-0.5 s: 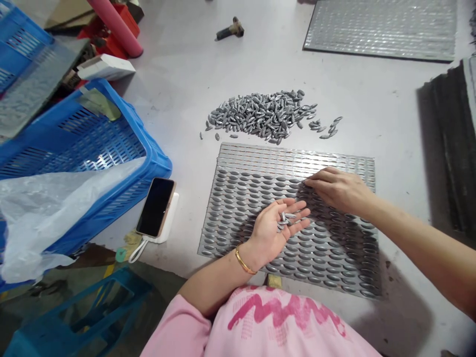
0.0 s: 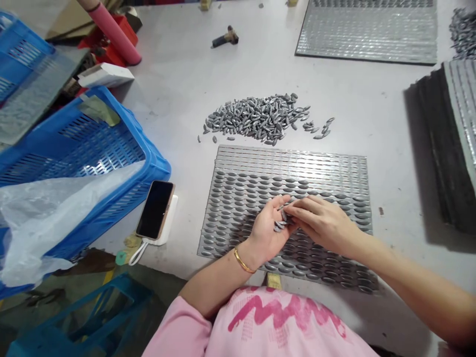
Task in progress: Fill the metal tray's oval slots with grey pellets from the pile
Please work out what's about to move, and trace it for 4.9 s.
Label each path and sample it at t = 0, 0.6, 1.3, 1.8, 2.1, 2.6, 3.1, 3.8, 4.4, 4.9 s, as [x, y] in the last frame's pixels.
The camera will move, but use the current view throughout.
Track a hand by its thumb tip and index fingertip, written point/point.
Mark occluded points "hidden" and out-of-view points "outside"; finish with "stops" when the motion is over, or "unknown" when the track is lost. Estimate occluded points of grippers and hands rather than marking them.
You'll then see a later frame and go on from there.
metal tray with oval slots: [288, 211] [288, 211] [288, 211] [288, 211] [288, 211] [288, 211] [288, 211] [288, 211] [289, 213] [268, 210]
small handful of grey pellets: [281, 220] [298, 227] [296, 225] [293, 223] [293, 219] [298, 224] [278, 215] [295, 216] [290, 226] [294, 220]
left hand: [282, 199]/[291, 198] [317, 217]/[308, 223] [307, 211]/[306, 212] [299, 208]/[304, 210] [288, 195]/[306, 204] [315, 212]/[308, 217] [284, 202]/[288, 197] [296, 214]/[301, 206] [295, 220]/[298, 216] [296, 218]/[296, 216]
right hand: [296, 218]/[285, 214] [323, 226]/[316, 224] [322, 190]/[314, 189] [319, 192]/[311, 191] [319, 201]/[307, 195] [321, 218]/[314, 217] [327, 185]/[320, 185] [337, 179]/[328, 177] [387, 214]/[382, 204] [351, 210]/[354, 196]

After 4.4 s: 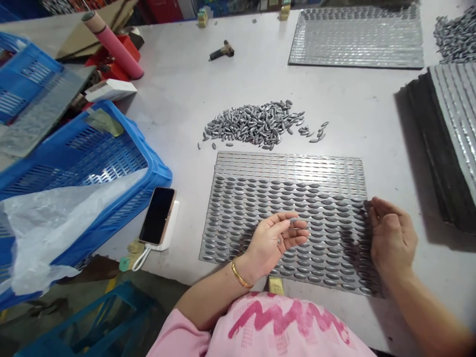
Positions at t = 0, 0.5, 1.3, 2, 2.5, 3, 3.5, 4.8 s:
metal tray with oval slots: [288, 215] [268, 213] stops
small handful of grey pellets: [289, 228] [292, 222] [299, 210] [293, 218] [289, 223] [287, 225] [290, 227] [284, 216]
left hand: [292, 222]/[296, 218] [294, 221]/[294, 218] [306, 207]/[303, 208] [310, 204]/[308, 217] [299, 210]/[298, 209] [296, 210]/[296, 209] [288, 197]/[302, 206] [290, 208]/[287, 207]
right hand: [383, 213]/[379, 204] [348, 211]/[351, 197] [314, 214]/[309, 209] [315, 213]/[304, 204] [308, 189]/[303, 190] [308, 190]/[304, 193] [301, 224]/[289, 218] [309, 185]/[304, 186]

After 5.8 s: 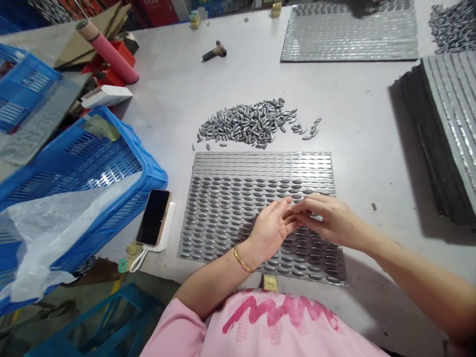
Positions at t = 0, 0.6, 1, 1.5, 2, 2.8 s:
left hand: [288, 203]/[294, 202] [302, 210]/[298, 209] [302, 211]/[297, 210] [271, 188]/[288, 196] [273, 189]/[287, 195] [273, 194]/[282, 198]
right hand: [300, 214]/[292, 214] [320, 191]/[313, 192] [314, 190]/[309, 189] [305, 206]/[295, 200] [310, 205]/[305, 203] [315, 185]/[306, 187]

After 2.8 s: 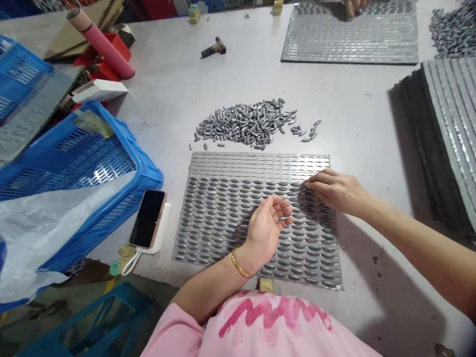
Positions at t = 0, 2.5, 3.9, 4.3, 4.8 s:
left hand: [272, 198]/[280, 202] [293, 205]/[297, 215] [302, 221]/[306, 218] [302, 222]/[299, 219] [306, 216]/[303, 214]
right hand: [313, 189]/[305, 190] [290, 224]/[280, 223] [330, 190]/[322, 192] [328, 191]/[324, 195] [321, 217]/[312, 209]

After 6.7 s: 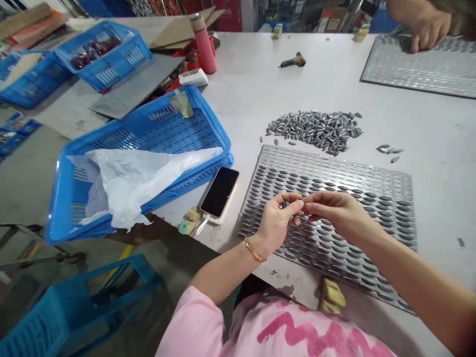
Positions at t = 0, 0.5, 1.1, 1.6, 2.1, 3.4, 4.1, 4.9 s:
large handful of grey pellets: [289, 210] [256, 186] [256, 187] [255, 188] [254, 189] [255, 189] [255, 189] [260, 190]
left hand: [306, 202]/[300, 200] [256, 177]/[255, 173] [256, 175]/[260, 170] [257, 176]/[260, 171] [257, 176]/[256, 174] [260, 179]/[258, 177] [259, 177]/[258, 174] [266, 175]/[268, 181]
right hand: [305, 205]/[303, 205] [266, 161]/[264, 164] [267, 166]/[266, 169] [267, 166]/[262, 167] [265, 163]/[262, 163] [268, 160]/[264, 162] [268, 162]/[265, 164] [272, 179]/[270, 179]

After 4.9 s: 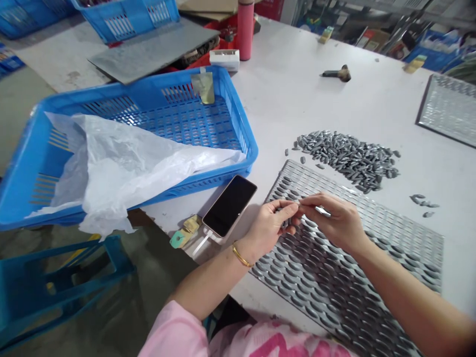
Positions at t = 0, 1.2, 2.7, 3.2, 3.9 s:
left hand: [299, 205]/[297, 210] [291, 205]/[293, 201] [288, 205]/[291, 201] [295, 207]/[292, 206] [301, 210]/[293, 212]
right hand: [303, 209]/[300, 209] [299, 188]/[297, 190] [297, 194]/[293, 195] [302, 210]/[294, 205] [301, 217]/[294, 210]

